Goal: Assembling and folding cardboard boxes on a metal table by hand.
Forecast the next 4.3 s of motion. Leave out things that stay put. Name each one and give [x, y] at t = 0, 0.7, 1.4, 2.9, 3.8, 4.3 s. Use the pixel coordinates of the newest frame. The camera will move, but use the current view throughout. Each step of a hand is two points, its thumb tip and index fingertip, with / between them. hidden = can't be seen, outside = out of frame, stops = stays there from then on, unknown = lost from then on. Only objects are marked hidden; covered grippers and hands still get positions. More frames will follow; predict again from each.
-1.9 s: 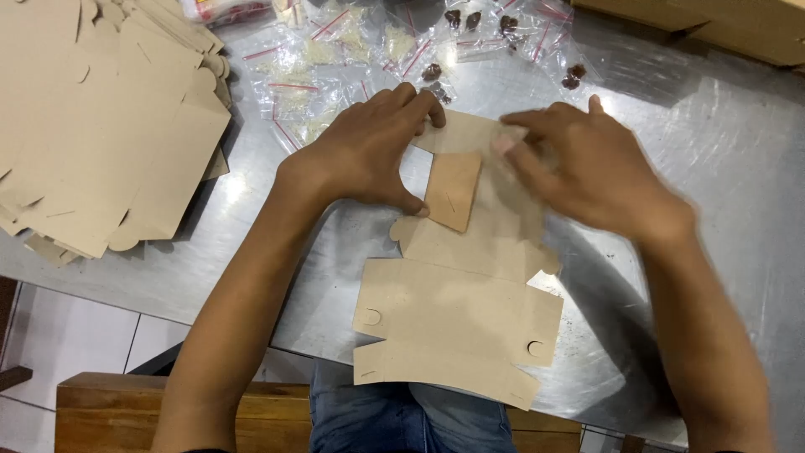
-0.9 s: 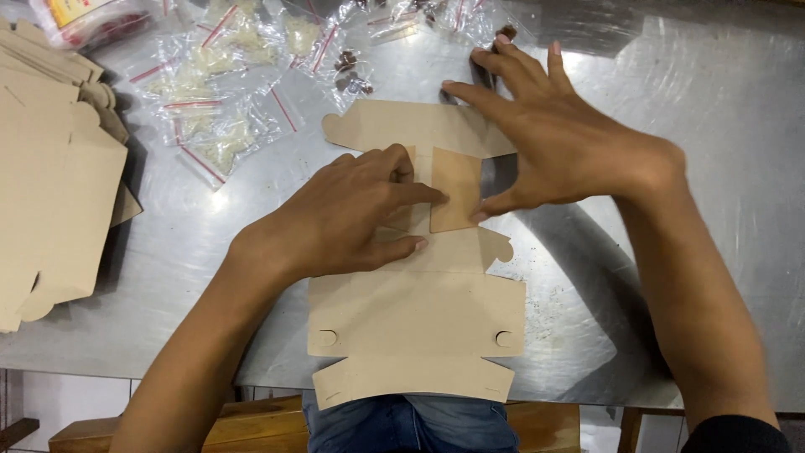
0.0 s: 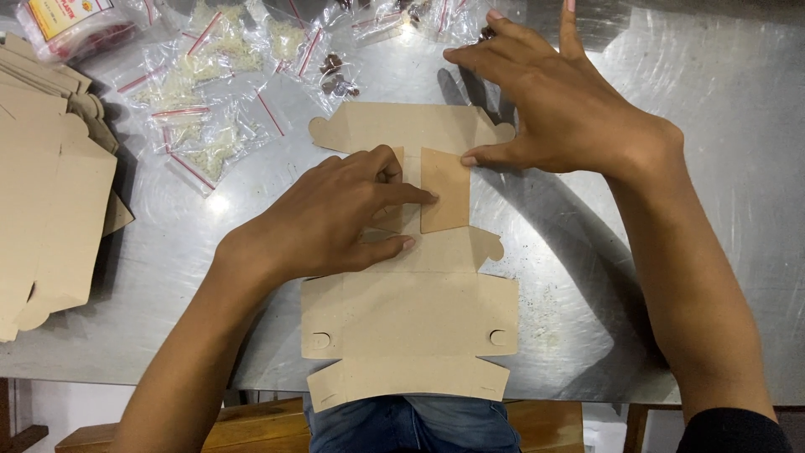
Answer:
left hand: [404, 246]/[432, 203] [402, 245]/[432, 202] [376, 221]/[402, 200] [353, 195]/[353, 131] [356, 196]/[350, 137] [399, 242]/[368, 145]
right hand: [469, 167]/[450, 58] [464, 218]/[430, 84] [433, 227]/[389, 168] [438, 223]/[382, 167] [436, 227]/[380, 165] [421, 222]/[433, 151]

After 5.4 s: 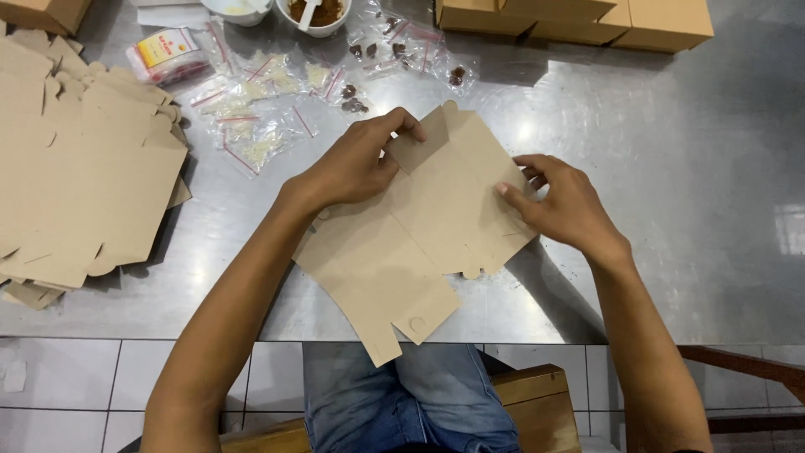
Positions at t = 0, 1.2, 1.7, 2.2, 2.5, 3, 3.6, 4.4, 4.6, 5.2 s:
flat die-cut cardboard box blank: [410, 226] [396, 208] [394, 210] [415, 190] [432, 169] [410, 157] [405, 174] stops
left hand: [383, 160]/[417, 134] [474, 246]/[473, 139] [474, 230]/[458, 133] [415, 165]/[415, 86] [402, 97]/[415, 108] [374, 195]/[395, 177] [457, 213]/[452, 144] [451, 223]/[456, 188] [460, 234]/[462, 192] [467, 249]/[458, 195]
right hand: [501, 188]/[516, 162] [475, 223]/[479, 222] [466, 215]/[479, 183] [537, 163]/[542, 132] [551, 207]/[559, 192] [506, 239]/[479, 237] [502, 180]/[503, 155] [483, 203]/[481, 191] [490, 193]/[481, 128] [476, 197]/[474, 92]

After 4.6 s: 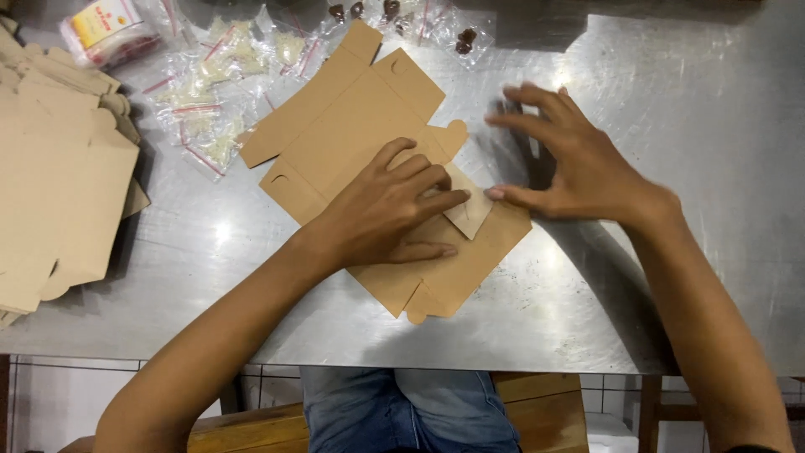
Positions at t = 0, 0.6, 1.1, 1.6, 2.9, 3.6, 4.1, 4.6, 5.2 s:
left hand: [457, 250]/[461, 199] [465, 264]/[457, 200] [466, 270]/[454, 211] stops
right hand: [495, 201]/[487, 118] [478, 205]/[481, 70] [454, 178]/[483, 65] [457, 180]/[484, 67] [482, 210]/[481, 70] [459, 183]/[486, 63] [449, 166]/[486, 64] [474, 206]/[489, 63] [466, 204]/[489, 57]

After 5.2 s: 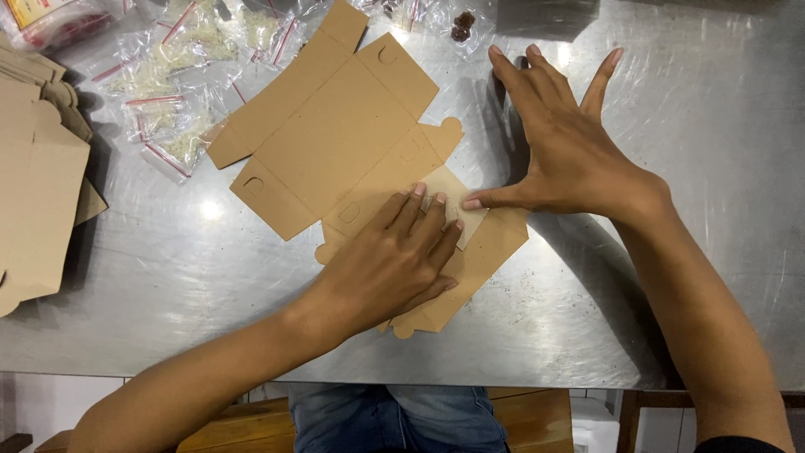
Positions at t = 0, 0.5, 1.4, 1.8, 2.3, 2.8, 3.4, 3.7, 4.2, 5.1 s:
flat die-cut cardboard box blank: [374, 175] [374, 175] [375, 174] [374, 173] [373, 175] [374, 175] [374, 206] [371, 207] [369, 211] [367, 180]
left hand: [458, 282]/[450, 218] [458, 279]/[452, 219] [456, 282]/[451, 218] [455, 283]/[452, 219] [457, 282]/[450, 218] [465, 272]/[452, 222] [358, 330]/[323, 281] [365, 327]/[324, 277] [372, 286]/[364, 236] [376, 258]/[368, 177]
right hand: [464, 214]/[494, 49] [449, 189]/[496, 47] [461, 201]/[492, 53] [485, 216]/[492, 61] [462, 203]/[485, 58] [443, 175]/[488, 70] [408, 254]/[401, 230] [403, 256]/[392, 238] [411, 259]/[393, 216] [405, 258]/[375, 196]

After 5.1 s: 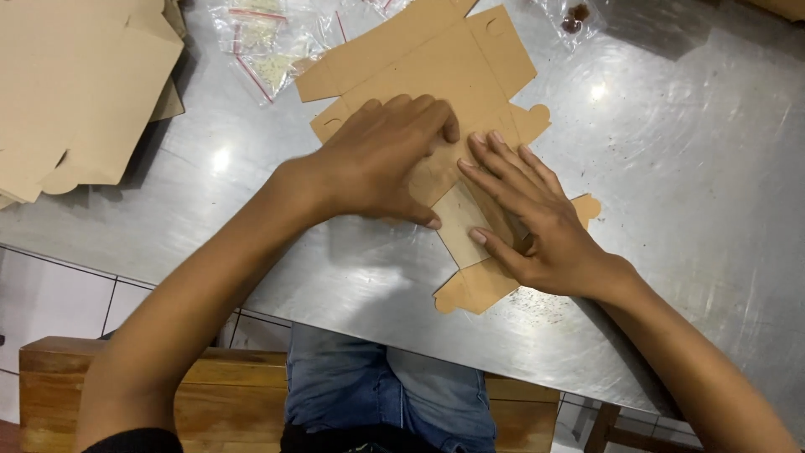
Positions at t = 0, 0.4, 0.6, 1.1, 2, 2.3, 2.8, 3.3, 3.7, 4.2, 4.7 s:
left hand: [434, 229]/[447, 147] [443, 245]/[462, 129] [456, 255]/[456, 135] [459, 259]/[475, 123] [423, 223]/[457, 118] [433, 228]/[461, 118] [448, 248]/[475, 123] [457, 265]/[501, 129] [446, 259]/[497, 124] [428, 228]/[465, 85] [435, 234]/[479, 92]

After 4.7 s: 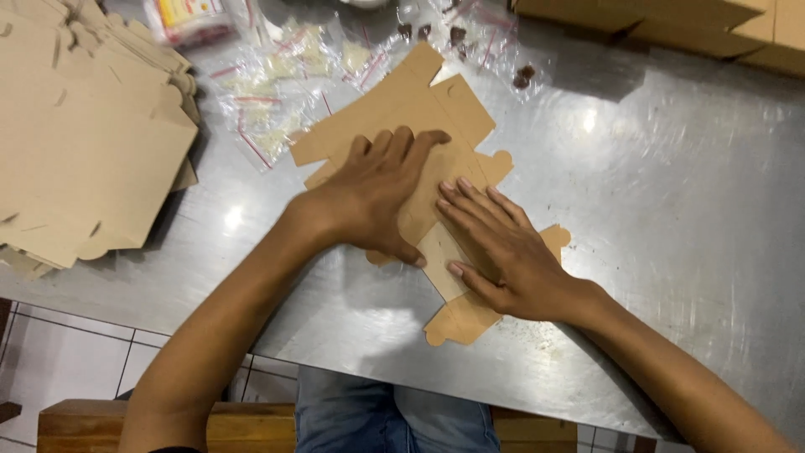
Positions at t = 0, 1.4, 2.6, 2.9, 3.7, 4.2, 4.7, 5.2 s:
flat die-cut cardboard box blank: [426, 195] [439, 211] [394, 243] [411, 251] [400, 235] [377, 232] stops
left hand: [419, 272]/[445, 146] [434, 291]/[453, 246] [400, 146]/[411, 124] [440, 175]/[443, 158] [491, 281]/[480, 151] [465, 317]/[479, 173] [471, 302]/[467, 176] [473, 280]/[467, 177]
right hand: [450, 266]/[436, 203] [535, 200]/[520, 175] [489, 289]/[489, 299] [573, 213]/[576, 231] [539, 211]/[531, 170] [484, 255]/[482, 200] [487, 278]/[518, 146] [473, 254]/[529, 120]

